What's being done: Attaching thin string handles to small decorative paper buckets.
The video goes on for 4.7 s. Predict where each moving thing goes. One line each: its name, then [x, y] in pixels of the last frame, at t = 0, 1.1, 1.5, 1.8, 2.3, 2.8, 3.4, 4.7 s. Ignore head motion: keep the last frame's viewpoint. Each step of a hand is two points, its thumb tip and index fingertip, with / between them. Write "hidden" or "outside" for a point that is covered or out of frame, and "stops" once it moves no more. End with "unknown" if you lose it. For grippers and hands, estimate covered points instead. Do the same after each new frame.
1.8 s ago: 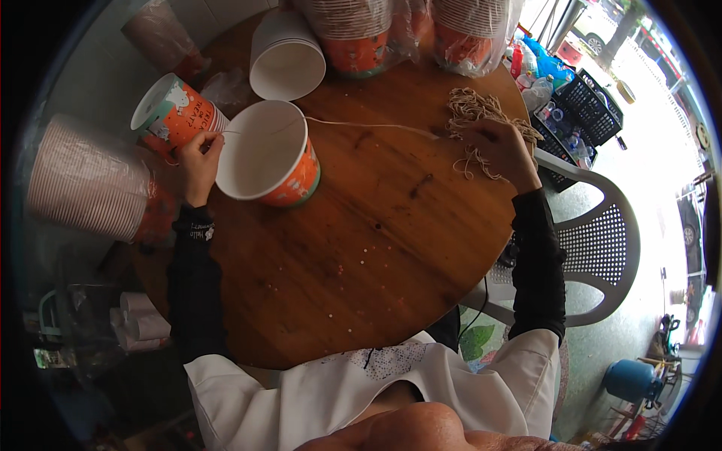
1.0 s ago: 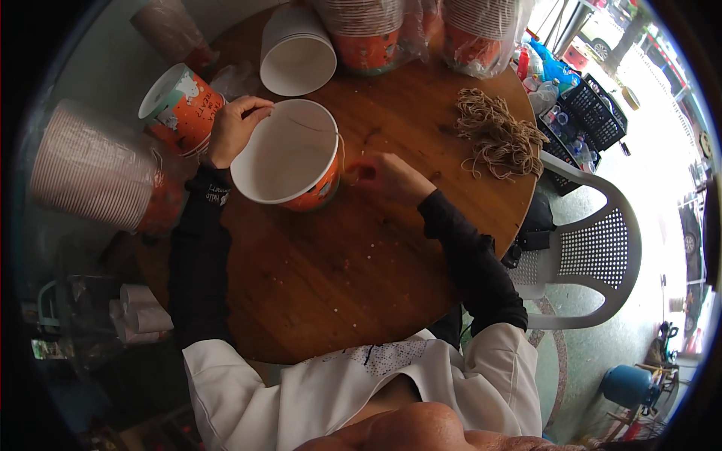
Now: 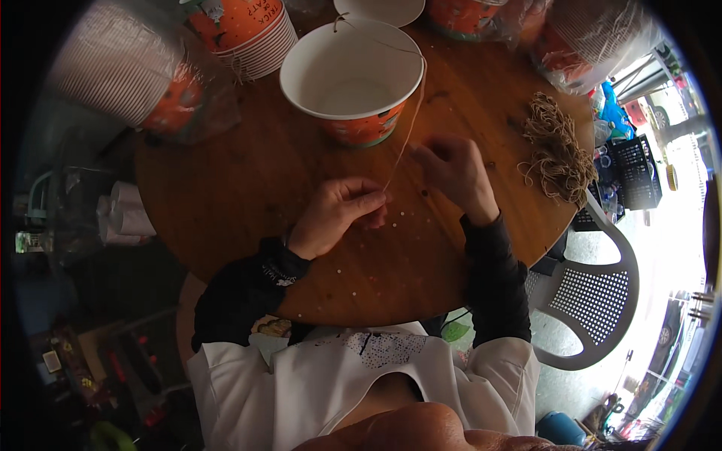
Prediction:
orange paper bucket: [353, 79] [353, 79] [353, 79] [353, 79] [353, 79] [354, 78] [368, 76] [383, 67]
thin twine string: [417, 107] [416, 57] [418, 57] [423, 75] [424, 80] [416, 89] [426, 89] [423, 94]
left hand: [382, 193]/[392, 197] [319, 165]/[317, 186] [324, 173]/[324, 172] [333, 175]/[330, 168] [338, 139]/[330, 111] [371, 117]/[376, 105] [383, 116]/[392, 103] [385, 111]/[385, 99]
right hand: [410, 152]/[414, 161] [339, 181]/[337, 169] [341, 179]/[346, 167] [351, 177]/[353, 166] [363, 174]/[368, 171] [361, 179]/[359, 174] [371, 172]/[366, 164] [417, 121]/[413, 124]

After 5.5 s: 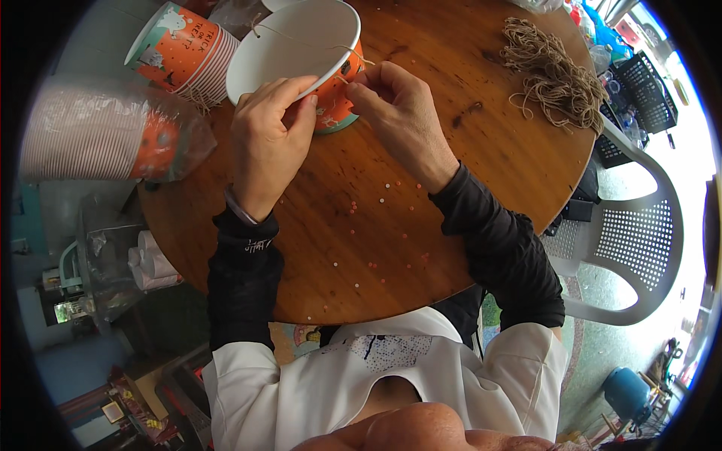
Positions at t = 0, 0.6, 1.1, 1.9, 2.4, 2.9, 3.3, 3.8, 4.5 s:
orange paper bucket: [298, 59] [291, 68] [268, 89] [296, 86] stops
thin twine string: [347, 50] [340, 61] [318, 77] [314, 122] [300, 74] [324, 93] [333, 57] [338, 58] [328, 60]
left hand: [313, 96]/[316, 80] [311, 92]/[322, 76] [308, 116]/[317, 105] [290, 108]/[288, 103] [305, 92]/[311, 80] [314, 93]/[318, 91] [342, 118]/[346, 113] [343, 116]/[350, 113] [336, 105]/[342, 102]
right hand: [355, 87]/[359, 91] [343, 102]/[349, 95] [334, 121]/[336, 106] [319, 101]/[315, 93] [325, 85]/[313, 76] [352, 88]/[340, 77] [358, 83]/[346, 69] [363, 76]/[350, 62] [354, 93]/[354, 81]

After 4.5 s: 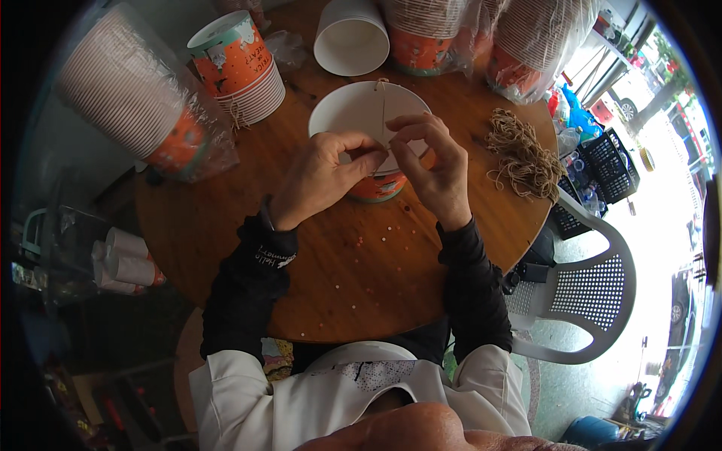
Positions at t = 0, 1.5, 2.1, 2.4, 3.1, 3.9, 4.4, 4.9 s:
thin twine string: [384, 122] [379, 124] [378, 125] [374, 125] [379, 124] [395, 135] [390, 114] [384, 120]
left hand: [381, 155]/[382, 154] [373, 142]/[377, 142] [367, 144]/[371, 139] [368, 147]/[371, 148] [373, 142]/[381, 143] [376, 169]/[372, 163] [390, 154]/[392, 145] [394, 164]/[382, 149]
right hand: [395, 150]/[398, 142] [382, 154]/[390, 144] [388, 151]/[394, 143] [384, 154]/[389, 144] [388, 150]/[395, 143] [410, 136]/[418, 131] [402, 143]/[403, 135] [416, 133]/[407, 129]

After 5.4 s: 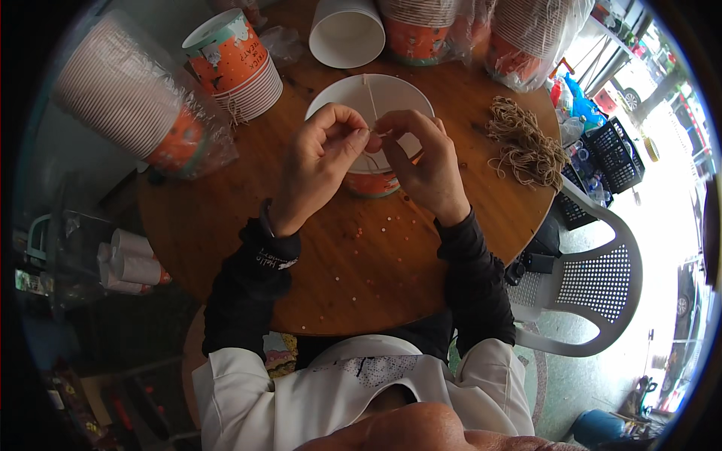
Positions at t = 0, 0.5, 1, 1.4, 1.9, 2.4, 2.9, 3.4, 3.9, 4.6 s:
orange paper bucket: [370, 126] [370, 126] [370, 126] [367, 144] [399, 148] [390, 147] [381, 125] [337, 114] [227, 12] [205, 38]
thin twine string: [373, 115] [371, 123] [368, 119] [390, 126] [462, 125] [468, 126] [439, 95] [341, 127] hidden hidden
left hand: [368, 128]/[368, 127] [375, 140]/[374, 133] [378, 140]/[379, 133] [382, 148]/[375, 146] [415, 206]/[411, 206] [419, 205]/[410, 205] [350, 157]/[348, 150] [296, 129]/[288, 121] [197, 59]/[199, 54] [204, 81]/[208, 86]
right hand: [390, 141]/[385, 128] [393, 139]/[393, 126] [384, 153]/[383, 136] [405, 131]/[407, 127] [481, 98]/[482, 96] [486, 101]/[481, 103] [471, 99]/[461, 106] [399, 128]/[395, 113] [414, 123]/[413, 115] [400, 131]/[399, 122]

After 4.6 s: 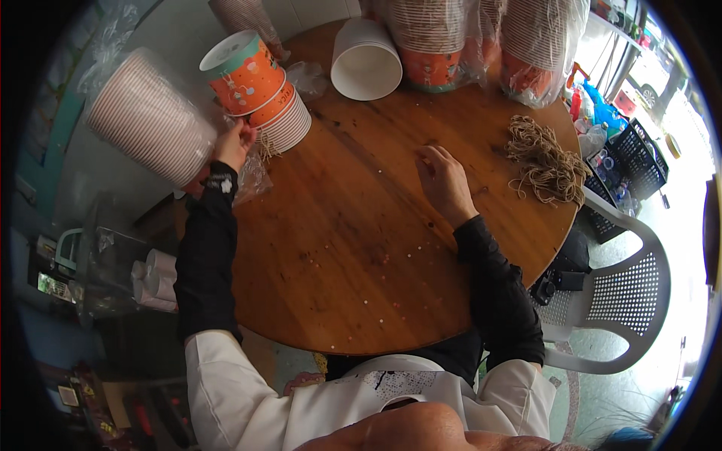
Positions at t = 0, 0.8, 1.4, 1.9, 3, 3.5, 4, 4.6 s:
orange paper bucket: [243, 73] [263, 84] stops
orange paper bucket: [367, 71] [367, 71] [367, 71] [373, 77] [373, 125] [360, 171] [366, 164] [375, 152]
left hand: [244, 114]/[249, 118] [322, 75]/[319, 62] [344, 74]/[335, 72] [343, 90]/[337, 88] [350, 161]/[344, 150] [342, 213]/[338, 215] [374, 223]/[375, 225] [381, 209]/[379, 189]
right hand: [428, 160]/[427, 151] [441, 152]/[439, 149] [439, 154]/[438, 150] [417, 159]/[414, 155] [417, 153]/[421, 131] [488, 179]/[491, 176] [438, 206]/[440, 206] [512, 188]/[510, 184]

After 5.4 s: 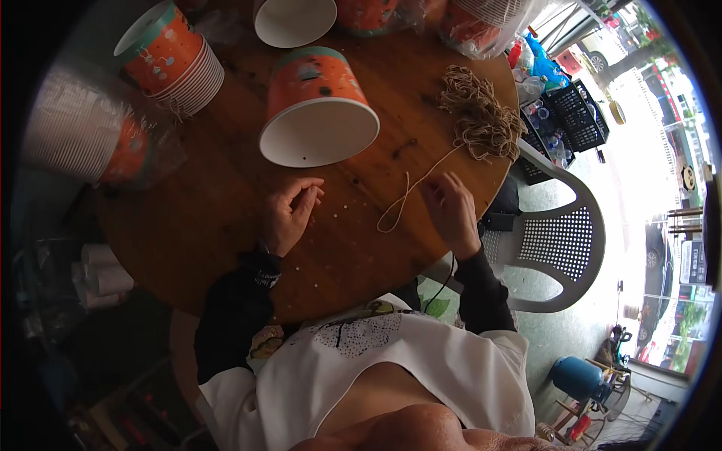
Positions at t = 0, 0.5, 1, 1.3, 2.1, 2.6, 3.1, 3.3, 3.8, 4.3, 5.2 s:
orange paper bucket: [317, 108] [317, 108] [317, 108] [317, 108] [317, 108] [317, 108] [433, 88] [315, 62] [263, 121] [263, 121] [269, 124]
thin twine string: [406, 194] [431, 165] [418, 174] [416, 173] [416, 173] [427, 172] [420, 168] [424, 167] [382, 144] [380, 158] [394, 154]
left hand: [316, 187]/[322, 180] [320, 184]/[328, 186] [297, 161]/[299, 188] [305, 174]/[303, 188] [296, 177]/[296, 174] [338, 158]/[334, 140] [389, 70]/[408, 74] [304, 75]/[312, 71] [236, 147]/[259, 126] [237, 146]/[264, 128] [298, 173]/[300, 159]
right hand: [423, 191]/[429, 188] [369, 191]/[372, 184] [319, 182]/[318, 172] [322, 182]/[320, 175] [321, 177]/[318, 170] [327, 169]/[322, 160] [325, 181]/[318, 165] [325, 187]/[320, 179] [303, 181]/[305, 186] [300, 182]/[303, 189] [313, 161]/[313, 164]

